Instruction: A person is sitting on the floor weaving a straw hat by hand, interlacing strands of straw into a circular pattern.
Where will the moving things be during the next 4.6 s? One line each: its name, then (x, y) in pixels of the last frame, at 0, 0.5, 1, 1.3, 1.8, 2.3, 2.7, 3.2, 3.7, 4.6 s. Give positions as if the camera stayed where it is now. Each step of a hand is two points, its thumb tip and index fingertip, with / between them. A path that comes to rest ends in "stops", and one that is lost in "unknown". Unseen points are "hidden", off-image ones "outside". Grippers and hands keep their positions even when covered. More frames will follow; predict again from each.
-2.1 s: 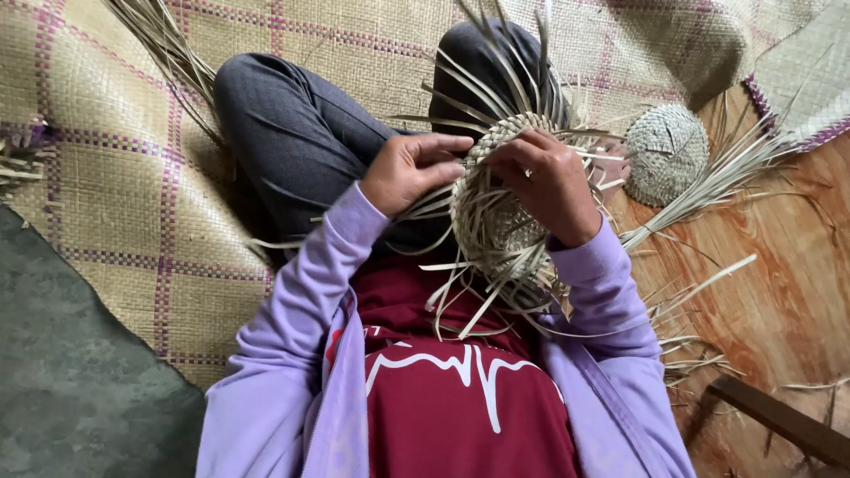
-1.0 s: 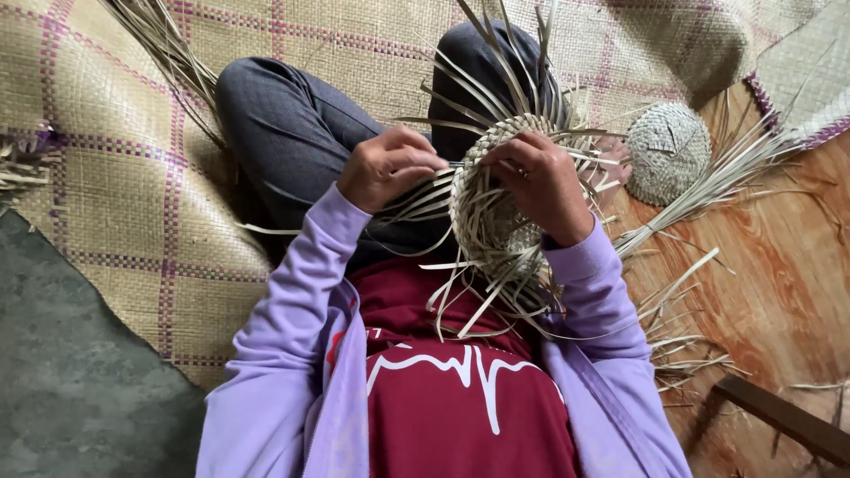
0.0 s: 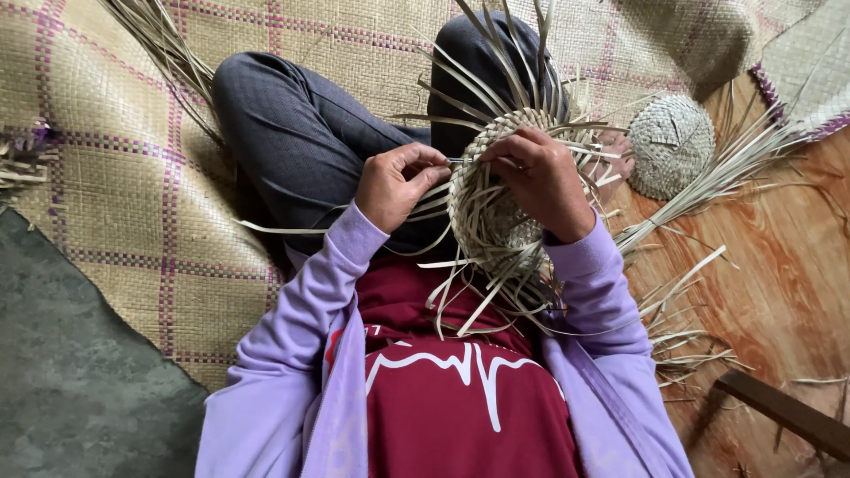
left hand: (448, 172)/(448, 164) (457, 163)/(451, 151) (460, 169)/(449, 145) (456, 178)/(459, 166) (453, 169)/(454, 156) (476, 181)/(469, 157) (462, 175)/(461, 158) (463, 182)/(458, 160) (451, 192)/(451, 164) (452, 177)/(459, 156)
right hand: (487, 162)/(486, 156) (487, 163)/(482, 159) (489, 164)/(479, 162) (498, 165)/(477, 160) (572, 148)/(544, 146) (574, 146)/(543, 145) (567, 148)/(546, 148) (502, 168)/(493, 168) (507, 162)/(491, 165) (502, 149)/(489, 161)

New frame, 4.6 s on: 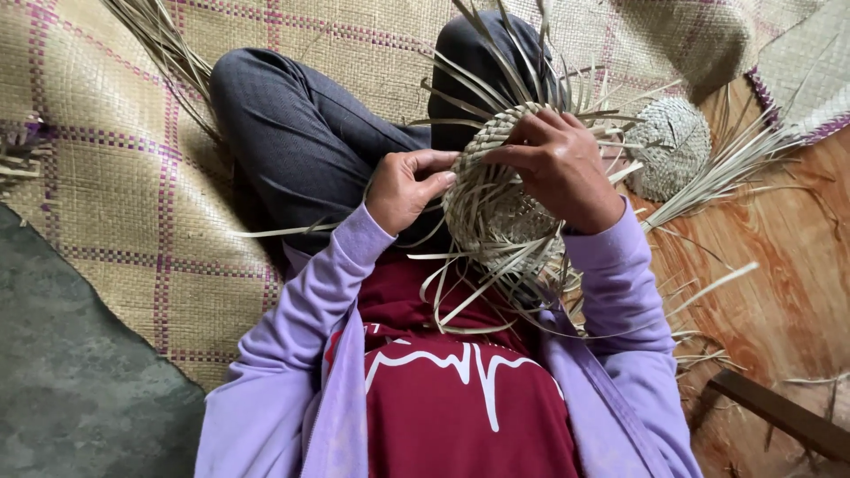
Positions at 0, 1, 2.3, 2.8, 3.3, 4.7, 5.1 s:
left hand: (454, 177)/(461, 155) (436, 158)/(446, 143) (421, 176)/(416, 181) (430, 164)/(427, 162) (441, 163)/(437, 153) (454, 176)/(456, 167) (450, 174)/(452, 171)
right hand: (505, 149)/(491, 160) (486, 162)/(490, 155) (469, 166)/(475, 162) (465, 164)/(470, 155) (468, 165)/(471, 159) (516, 173)/(474, 165) (529, 159)/(491, 163)

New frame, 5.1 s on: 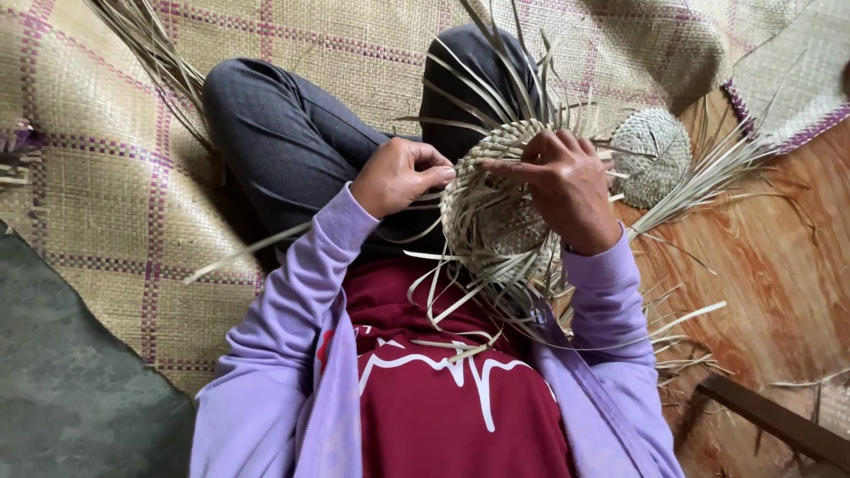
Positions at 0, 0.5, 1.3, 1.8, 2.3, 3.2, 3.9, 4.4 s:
unfinished straw hat with loose strands: (506, 203) (500, 200) (520, 197) (484, 196) (494, 196) stops
left hand: (450, 176)/(451, 172) (436, 175)/(438, 172) (480, 184)/(468, 175) (430, 174)/(424, 164) (443, 172)/(444, 167) (442, 167)/(442, 157) (448, 176)/(445, 169) (451, 172)/(440, 148)
right hand: (527, 162)/(490, 165) (603, 148)/(586, 148) (579, 162)/(565, 154) (595, 161)/(583, 150) (490, 168)/(490, 165) (475, 167)/(480, 156) (485, 165)/(480, 151) (484, 159)/(485, 152)

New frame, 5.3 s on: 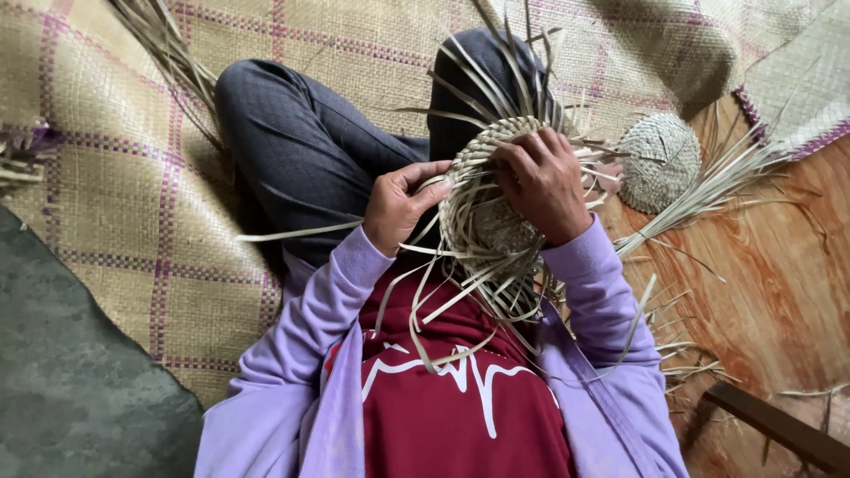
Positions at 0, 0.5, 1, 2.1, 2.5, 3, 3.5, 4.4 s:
unfinished straw hat with loose strands: (502, 199) (494, 193) (499, 196) (493, 199) (484, 200) stops
left hand: (458, 182)/(453, 161) (447, 174)/(431, 170) (449, 168)/(431, 168) (446, 187)/(431, 168) (443, 183)/(427, 169) (437, 172)/(432, 173) (438, 186)/(433, 168) (432, 181)/(418, 158)
right hand: (498, 158)/(497, 153) (488, 158)/(493, 156) (494, 158)/(494, 153) (483, 162)/(479, 160) (483, 160)/(478, 159) (481, 162)/(477, 163) (470, 163)/(469, 165) (457, 167)/(458, 168)

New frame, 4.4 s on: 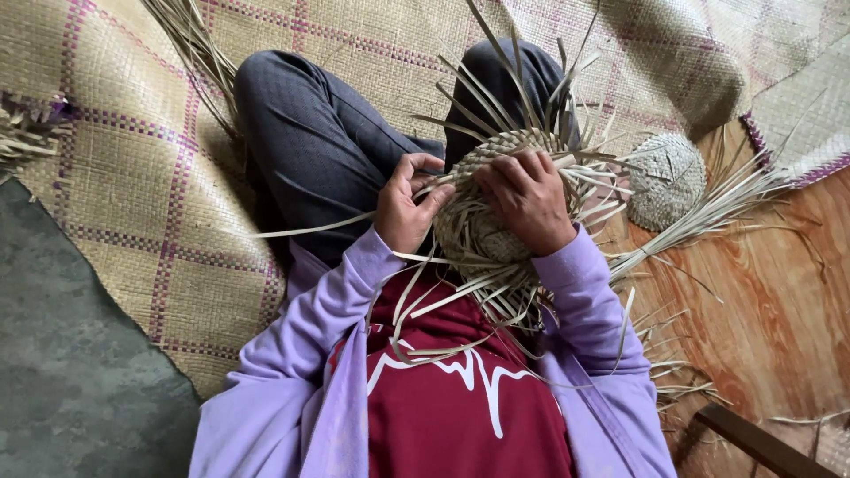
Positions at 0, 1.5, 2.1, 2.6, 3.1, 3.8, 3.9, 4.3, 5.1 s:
left hand: (451, 183)/(440, 159) (445, 181)/(453, 175) (448, 182)/(455, 177) (443, 179)/(453, 176) (446, 178)/(451, 179) (449, 196)/(453, 192) (446, 190)/(444, 175) stops
right hand: (479, 171)/(479, 172) (474, 170)/(481, 171) (479, 175)/(481, 172) (477, 175)/(479, 174) (476, 175)/(479, 170) (477, 176)/(478, 174) (477, 176)/(478, 174) (479, 174)/(481, 175) (513, 163)/(515, 171)

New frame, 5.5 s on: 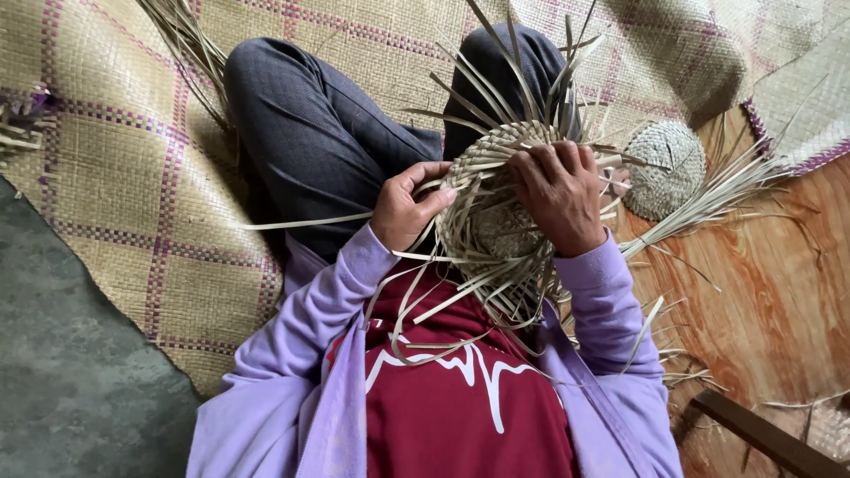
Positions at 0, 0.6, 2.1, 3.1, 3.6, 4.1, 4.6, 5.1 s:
unfinished straw hat with loose strands: (503, 203) (504, 198) (493, 197) (545, 220) (547, 213) stops
small finished round woven straw piece: (663, 170) (663, 170) (663, 170) (726, 181) (636, 146) (633, 148) (638, 140) (648, 140)
left hand: (460, 191)/(456, 165) (460, 200)/(456, 171) (438, 150)/(437, 159) (494, 155)/(493, 140) (515, 189)/(523, 159) (512, 184)/(523, 159) stops
right hand: (514, 159)/(516, 161) (566, 147)/(570, 140) (652, 132)/(654, 129) (700, 197)/(705, 202) (605, 149)/(622, 117) (594, 137)/(641, 106) (606, 135)/(634, 95) (591, 138)/(622, 99)

